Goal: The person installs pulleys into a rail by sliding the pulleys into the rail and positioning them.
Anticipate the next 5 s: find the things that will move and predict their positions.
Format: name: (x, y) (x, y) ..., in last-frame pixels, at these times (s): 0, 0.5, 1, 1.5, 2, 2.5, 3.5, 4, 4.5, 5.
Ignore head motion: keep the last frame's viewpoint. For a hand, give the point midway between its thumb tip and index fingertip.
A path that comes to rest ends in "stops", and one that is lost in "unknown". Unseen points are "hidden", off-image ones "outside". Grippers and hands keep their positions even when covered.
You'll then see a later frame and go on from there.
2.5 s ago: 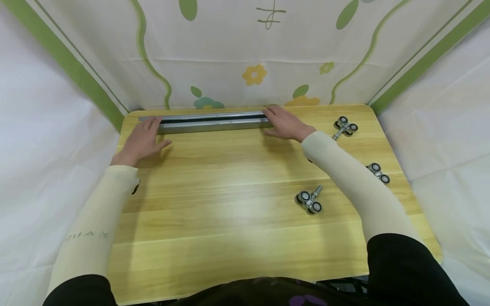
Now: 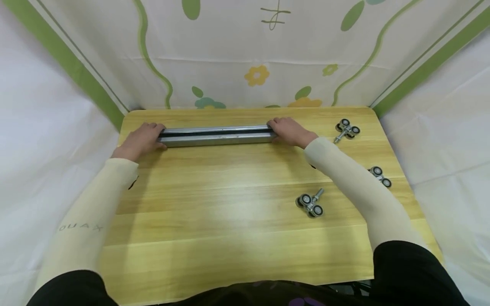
long metal channel rail: (216, 136) (216, 153) (216, 169) (215, 173) stops
left hand: (163, 138) (160, 155) (158, 172) (157, 177) stops
right hand: (271, 133) (274, 151) (276, 166) (275, 170) (279, 169) (301, 171) (316, 198) (315, 202) (316, 204) (317, 199)

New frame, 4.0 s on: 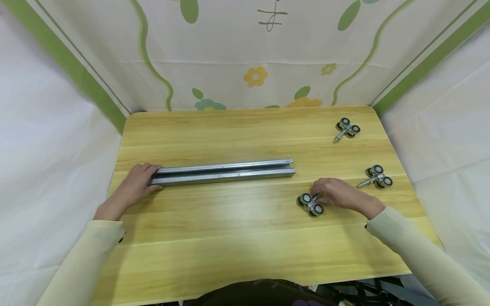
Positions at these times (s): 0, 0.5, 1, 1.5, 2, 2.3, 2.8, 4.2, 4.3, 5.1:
four-wheel metal pulley with bolt: (311, 203) (311, 203) (311, 199) (316, 190) (316, 190) (315, 189) (314, 187) (306, 171) (305, 169) (298, 169)
right hand: (316, 201) (317, 203) (317, 198) (319, 194) (317, 193) (319, 193) (320, 189) (313, 168) (312, 166) (302, 167)

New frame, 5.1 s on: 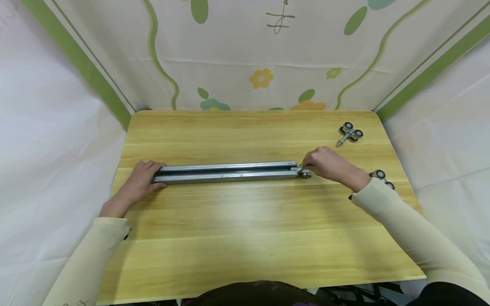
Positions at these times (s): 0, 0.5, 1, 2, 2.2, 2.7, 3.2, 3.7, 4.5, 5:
four-wheel metal pulley with bolt: (301, 171) (296, 171) (293, 170) (285, 170) (284, 169) (280, 169) (274, 170) (268, 170) (261, 170) (256, 170)
right hand: (305, 169) (300, 168) (298, 169) (286, 168) (285, 168) (281, 168) (274, 169) (269, 169) (262, 169) (256, 169)

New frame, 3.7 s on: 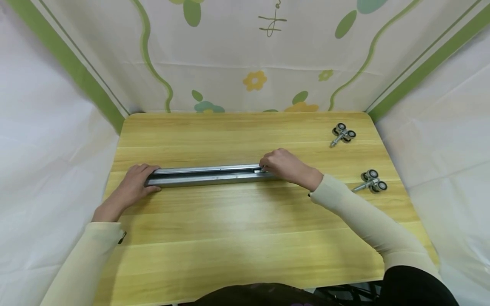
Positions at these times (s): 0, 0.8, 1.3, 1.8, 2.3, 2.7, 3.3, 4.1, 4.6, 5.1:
four-wheel metal pulley with bolt: (263, 171) (256, 171) (251, 171) (246, 171) (242, 171) (236, 172) (228, 172) (220, 173) stops
right hand: (263, 170) (257, 170) (251, 171) (246, 170) (241, 170) (235, 172) (225, 172) (214, 173) (213, 174) (238, 173)

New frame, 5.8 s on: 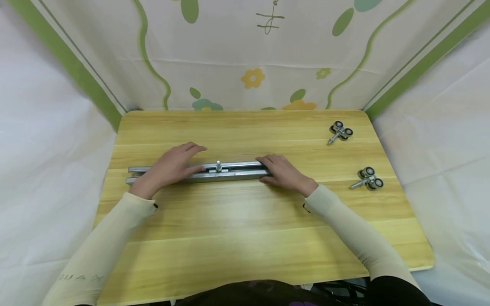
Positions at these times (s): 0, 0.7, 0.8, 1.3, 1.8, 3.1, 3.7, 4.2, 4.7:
four-wheel metal pulley with bolt: (219, 168) (220, 169) (220, 169) (220, 169) (216, 169) (198, 170) (186, 170) (169, 171) (154, 173)
left hand: (204, 160) (224, 171) (223, 172) (221, 172) (217, 172) (198, 173) (184, 174) (168, 174) (153, 174)

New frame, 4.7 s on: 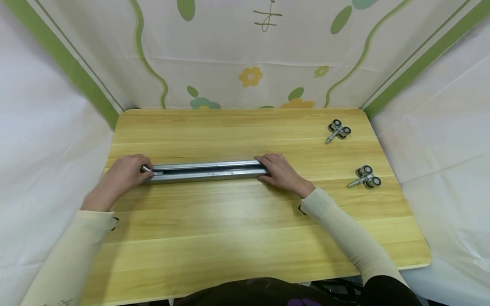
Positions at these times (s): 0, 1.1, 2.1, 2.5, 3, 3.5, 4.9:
four-wheel metal pulley with bolt: (151, 172) (141, 172) stops
left hand: (150, 173) (139, 173) (140, 170) (141, 175) stops
right hand: (256, 169) (256, 169) (256, 169) (262, 168) (286, 167) (323, 167) (356, 184)

